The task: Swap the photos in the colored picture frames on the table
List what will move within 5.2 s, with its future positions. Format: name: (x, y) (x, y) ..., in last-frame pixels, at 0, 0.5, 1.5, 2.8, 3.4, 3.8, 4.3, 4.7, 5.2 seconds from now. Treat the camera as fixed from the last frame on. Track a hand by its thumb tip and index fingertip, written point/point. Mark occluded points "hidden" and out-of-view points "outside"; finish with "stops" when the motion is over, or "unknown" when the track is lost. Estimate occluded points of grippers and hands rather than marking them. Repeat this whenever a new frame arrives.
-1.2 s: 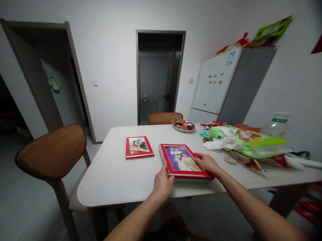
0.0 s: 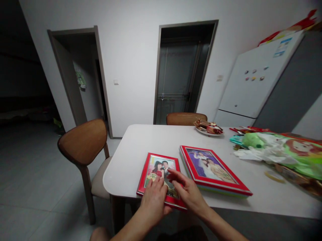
small red picture frame: (162, 177) (149, 157) (151, 175) (157, 179) (158, 180) (158, 179) (159, 180) (161, 182) (159, 178)
brown backing board with stand: hidden hidden (151, 174) (156, 178) (156, 179) (157, 178) (158, 179) (146, 173) (120, 177)
left hand: (168, 208)/(170, 186) (149, 175)/(140, 158) (146, 201)/(146, 186) (149, 204)/(150, 187) (152, 207)/(152, 190) (152, 206)/(153, 191) (152, 207)/(153, 189) (135, 173)/(131, 164) (111, 176)/(110, 170)
right hand: (172, 182)/(166, 171) (163, 175)/(160, 164) (154, 189)/(148, 187) (155, 171)/(155, 173) (150, 164)/(151, 165) (152, 165)/(150, 160) (161, 180)/(157, 170) (152, 173)/(150, 164) (173, 178)/(171, 169)

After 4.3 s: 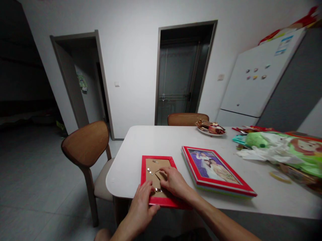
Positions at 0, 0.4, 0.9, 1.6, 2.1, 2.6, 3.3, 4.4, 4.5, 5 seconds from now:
brown backing board with stand: (161, 179) (148, 173) (123, 178) stops
photo of couple in red dress and dark suit: hidden hidden (162, 178) (160, 173) (141, 170) (140, 177) (139, 176) (162, 174) (165, 175) (162, 175)
left hand: (155, 207)/(156, 190) (137, 173)/(134, 165) (114, 177)/(113, 170) (164, 194)/(161, 176) (138, 176)/(131, 160) (124, 188)/(120, 176) (147, 197)/(147, 177) (152, 195)/(153, 180) (152, 195)/(153, 181) (152, 196)/(156, 186)
right hand: (163, 180)/(159, 170) (155, 173)/(152, 164) (176, 178)/(174, 169) (174, 170)/(174, 156) (172, 172)/(172, 158) (177, 176)/(174, 167) (150, 173)/(151, 161) (172, 170)/(165, 164) (174, 169)/(166, 164) (171, 168)/(166, 165)

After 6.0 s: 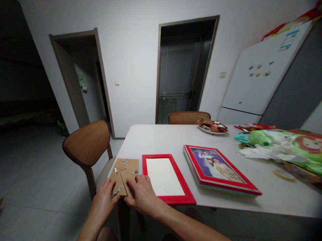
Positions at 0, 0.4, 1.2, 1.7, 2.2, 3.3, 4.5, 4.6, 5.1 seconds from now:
brown backing board with stand: (124, 177) (151, 176) (163, 175) (162, 176) (162, 176) (164, 177) (162, 179) stops
left hand: (116, 194)/(115, 182) (147, 195)/(146, 181) (156, 189)/(159, 188) (160, 202)/(158, 183) (160, 202)/(158, 184) (160, 204)/(158, 184) (161, 210)/(160, 189) stops
right hand: (126, 200)/(128, 185) (169, 191)/(161, 179) (176, 187)/(169, 179) (171, 173)/(170, 172) (173, 171)/(171, 175) (167, 195)/(163, 201) (152, 179)/(150, 176) (152, 176)/(152, 177) (153, 173)/(154, 179)

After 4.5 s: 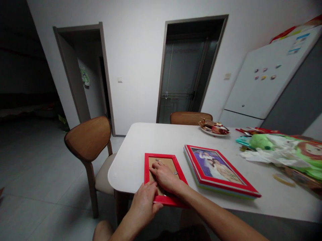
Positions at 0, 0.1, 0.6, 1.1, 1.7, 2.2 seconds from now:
left hand: (160, 206)/(159, 185) (160, 206)/(159, 185) (160, 205)/(159, 185) (159, 203)/(160, 187) (159, 207)/(157, 185) (162, 199)/(167, 183)
right hand: (152, 176)/(150, 173) (152, 173)/(152, 174) (153, 170)/(154, 176) (151, 170)/(152, 175) (159, 157)/(161, 159) (181, 157)/(177, 155)

